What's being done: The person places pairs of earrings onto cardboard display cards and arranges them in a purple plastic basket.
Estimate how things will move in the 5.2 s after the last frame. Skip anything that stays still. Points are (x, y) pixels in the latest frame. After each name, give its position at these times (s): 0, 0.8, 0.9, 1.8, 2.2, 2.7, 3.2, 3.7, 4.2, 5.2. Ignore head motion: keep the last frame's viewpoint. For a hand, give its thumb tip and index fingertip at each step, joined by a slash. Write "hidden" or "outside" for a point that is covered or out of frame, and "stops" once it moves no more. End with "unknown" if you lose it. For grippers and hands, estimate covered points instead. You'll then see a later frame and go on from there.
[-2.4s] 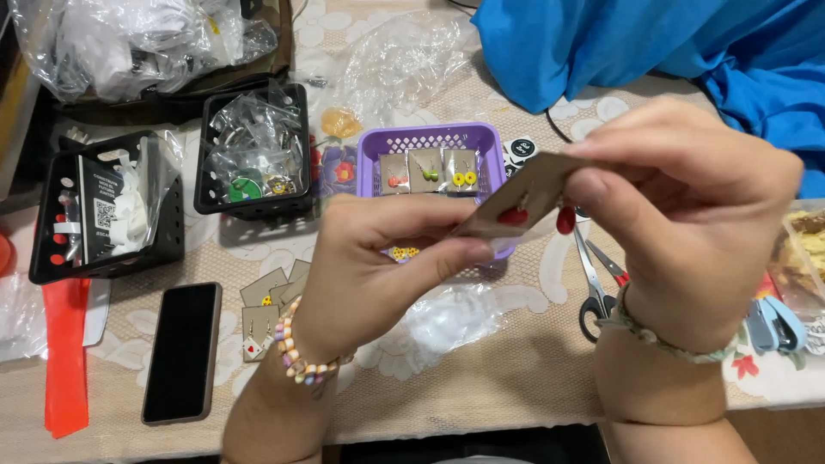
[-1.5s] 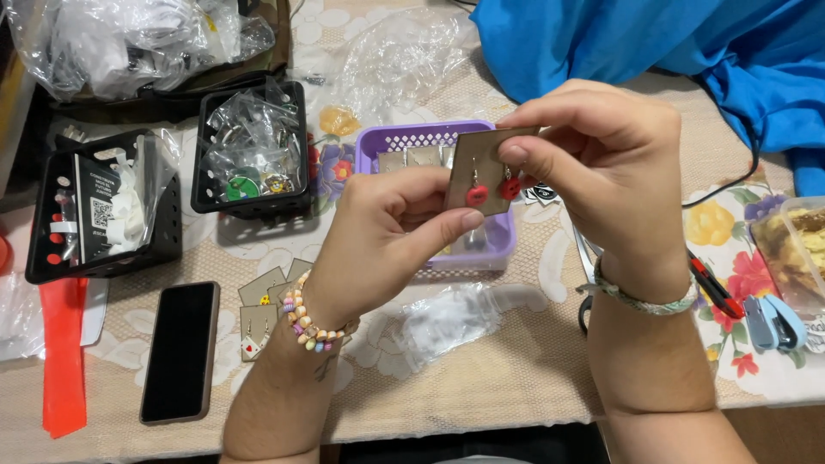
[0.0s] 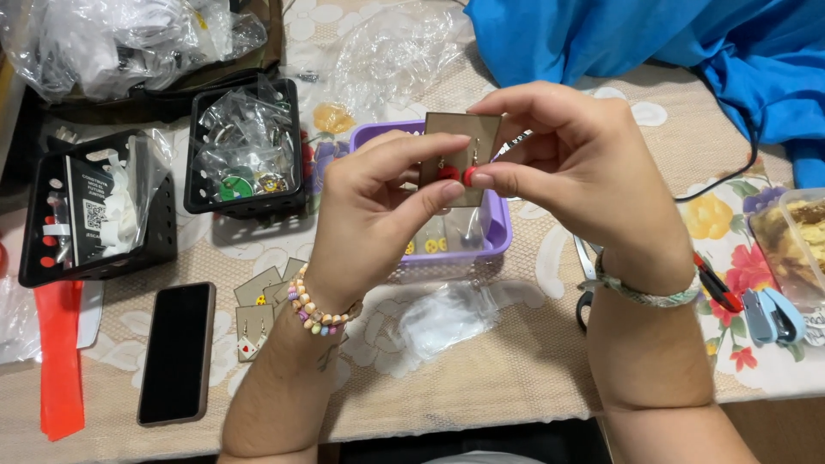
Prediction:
cardboard card with red round earrings: (459, 157) (438, 140) (438, 142) (446, 155) (444, 137) (451, 174) (472, 219) (471, 257) (467, 244) (473, 255)
small clear plastic sleeve: (454, 219) (445, 214) (444, 214) (452, 219) (453, 211) (448, 221) (440, 220) (422, 248) (419, 235) (421, 239)
left hand: (463, 186)/(463, 142) (438, 162)/(436, 133) (438, 162)/(434, 137) (449, 175)/(425, 97) (454, 184)/(407, 74) (440, 175)/(428, 141) (480, 280)/(453, 215) (467, 325)/(434, 251) (469, 299)/(437, 238) (452, 303)/(431, 226)
right hand: (471, 180)/(472, 115) (471, 190)/(477, 160) (467, 187)/(477, 172) (475, 168)/(490, 169) (472, 154)/(486, 151) (480, 165)/(494, 155) (519, 187)/(508, 209) (521, 224)/(516, 237) (513, 232)/(493, 236) (536, 257)/(520, 267)

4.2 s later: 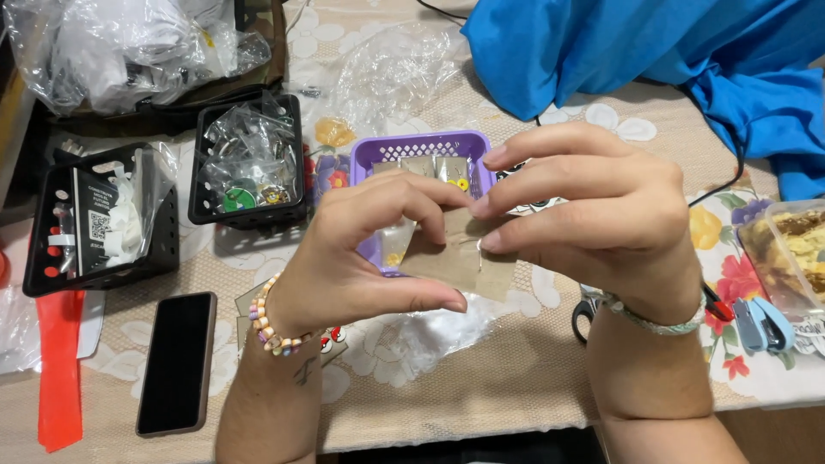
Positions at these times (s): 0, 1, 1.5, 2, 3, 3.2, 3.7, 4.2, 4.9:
cardboard card with red round earrings: (464, 254) (470, 264) (466, 262) (465, 258) (453, 219) (472, 196) (453, 208) (448, 193) (441, 185)
small clear plastic sleeve: (419, 245) (421, 249) (423, 247) (431, 246) (443, 223) (464, 206) (453, 208) (453, 186) (441, 177)
left hand: (466, 307)/(436, 248) (450, 311)/(430, 237) (445, 302)/(421, 214) (440, 296)/(419, 206) (450, 258)/(485, 186) (452, 216)/(486, 159) (430, 175)/(475, 144) (438, 181)/(450, 169) (415, 177)/(422, 154)
right hand: (507, 242)/(489, 246) (529, 265)/(515, 276) (524, 274)/(506, 280) (514, 266)/(486, 275) (484, 203)/(486, 194) (488, 177)/(497, 166) (474, 190)/(471, 177) (466, 186)/(511, 81) (472, 150)/(462, 141)

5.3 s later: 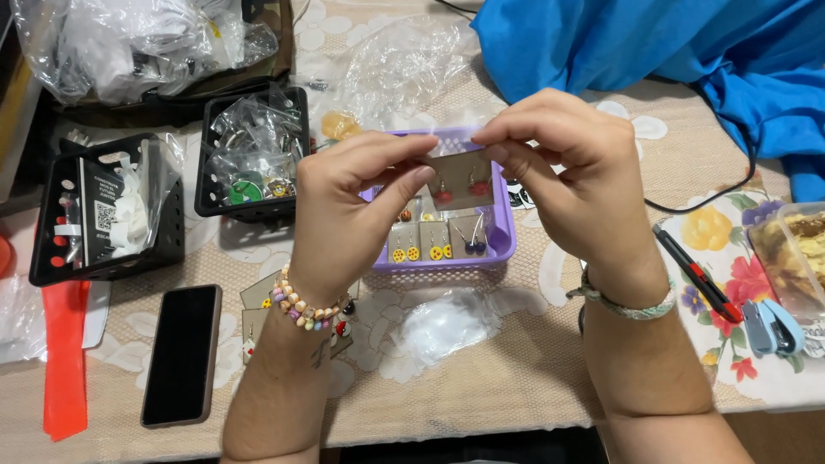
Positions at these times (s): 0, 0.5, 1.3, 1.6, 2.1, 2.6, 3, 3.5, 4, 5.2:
cardboard card with red round earrings: (460, 180) (462, 182) (404, 181) (399, 197) (398, 190) (400, 204) (400, 206) (396, 205) (387, 211) (387, 211)
small clear plastic sleeve: (459, 173) (461, 174) (403, 177) (398, 193) (398, 187) (399, 200) (400, 203) (396, 202) (387, 208) (387, 208)
small clear plastic sleeve: hidden hidden hidden hidden hidden hidden hidden hidden (435, 336) (303, 264)
left hand: (433, 170)/(435, 143) (442, 178)/(436, 143) (381, 161)/(343, 94) (363, 157)/(330, 97) (364, 163)/(333, 103) (366, 169)/(344, 114) (368, 173)/(345, 120) (376, 173)/(352, 121) (429, 227)/(422, 164) (265, 240)/(261, 228)
right hand: (488, 140)/(478, 139) (488, 143)/(481, 141) (415, 162)/(414, 160) (408, 178)/(408, 177) (403, 165)/(404, 171) (407, 183)/(409, 189) (409, 189)/(414, 176) (410, 221)/(393, 183) (446, 367)/(439, 334) (325, 311)/(326, 299)

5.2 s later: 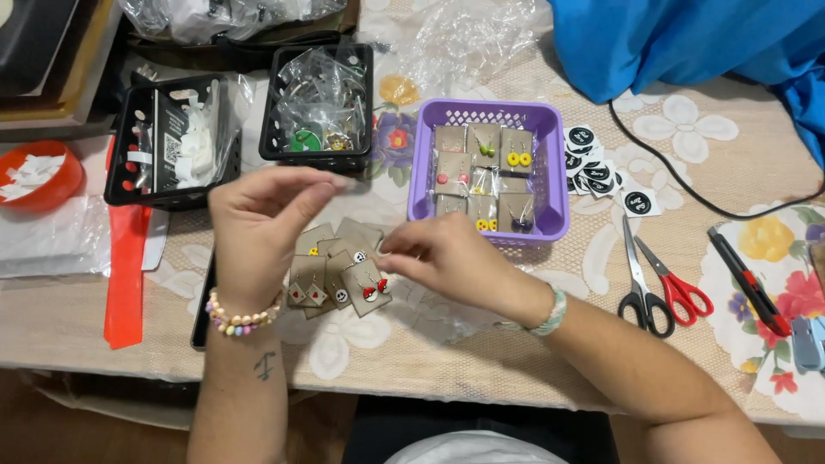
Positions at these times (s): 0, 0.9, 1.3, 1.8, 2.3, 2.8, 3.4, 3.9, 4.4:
cardboard card with yellow red-starred earrings: (316, 242) (316, 242) (316, 242) (313, 249) (326, 216) (530, 180) (542, 122) (570, 156) (572, 171)
small clear plastic sleeve: (361, 217) (327, 180) (341, 165) (334, 161) (325, 111) (476, 135) (494, 156) (490, 148) (503, 161)
left hand: (336, 185)/(335, 173) (310, 158)/(319, 145) (320, 144)/(320, 132) (306, 133)/(304, 125) (272, 93)/(275, 79) (451, 81)/(445, 39) (505, 125)/(501, 90) (484, 96)/(503, 83) (520, 134)/(514, 117)
right hand: (377, 265)/(378, 254) (363, 268)/(358, 255) (361, 282)/(351, 268) (314, 233)/(320, 227) (328, 207)/(326, 209) (519, 162)/(502, 113) (544, 128)/(574, 70) (571, 148)/(605, 139) (585, 175)/(606, 172)

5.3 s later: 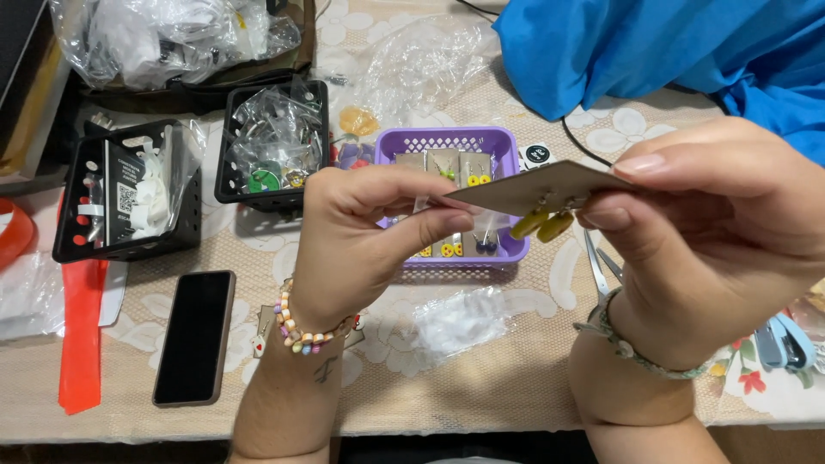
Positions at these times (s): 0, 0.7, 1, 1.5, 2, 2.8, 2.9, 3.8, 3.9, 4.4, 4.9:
cardboard card with yellow red-starred earrings: (535, 193) (523, 185) (509, 180) (509, 162) (507, 153) (492, 142) (491, 141) (483, 151) (483, 157) (501, 256) (511, 277)
small clear plastic sleeve: (467, 229) (470, 235) (483, 242) (468, 225) (471, 226) (478, 223) (478, 221) (473, 210) (474, 210) (443, 257) (443, 257)
left hand: (471, 222)/(466, 202) (466, 225)/(473, 197) (486, 232)/(491, 197) (477, 202)/(468, 169) (476, 211)/(453, 180) (473, 200)/(460, 200) (480, 209)/(468, 207) (460, 174)/(444, 173) (461, 176)/(440, 172) (477, 309)/(443, 254) (479, 311)/(441, 252)
right hand: (596, 193)/(644, 169) (567, 172)/(609, 155) (551, 145)/(573, 133) (532, 132)/(551, 124) (534, 114)/(544, 108) (517, 105)/(526, 101) (511, 102)/(524, 100) (488, 151)/(511, 133) (489, 170)/(516, 139) (548, 224)/(547, 242) (562, 251)/(563, 272)

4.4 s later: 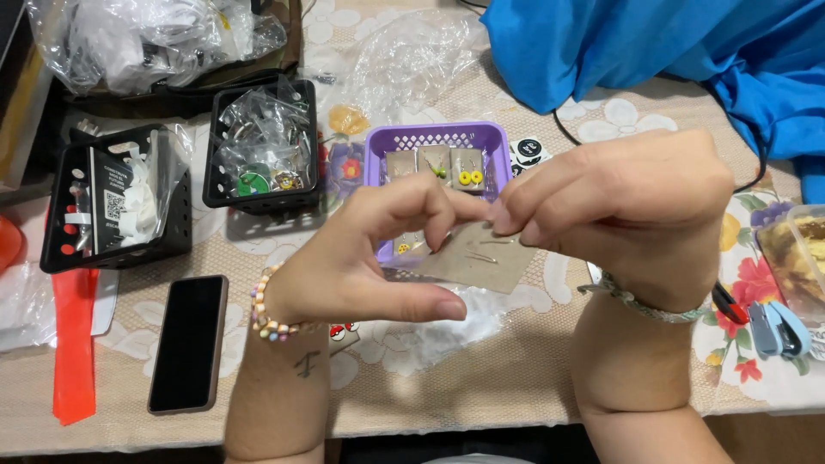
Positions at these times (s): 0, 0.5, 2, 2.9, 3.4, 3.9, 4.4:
cardboard card with yellow red-starred earrings: (480, 256) (490, 277) (468, 244) (487, 296) (480, 305) (500, 307) (501, 306)
small clear plastic sleeve: (425, 258) (425, 257) (446, 245) (482, 305) (470, 318) (478, 334) (480, 328)
left hand: (461, 309)/(427, 254) (463, 311)/(425, 253) (488, 298)/(476, 216) (469, 281)/(488, 262) (471, 274)/(473, 287) (476, 288)/(480, 298) (467, 296)/(480, 298)
right hand: (530, 221)/(531, 239) (544, 249)/(548, 269) (521, 202)/(505, 214) (505, 237)/(499, 248) (491, 246)/(493, 256) (524, 245)/(518, 261) (528, 244)/(521, 265)

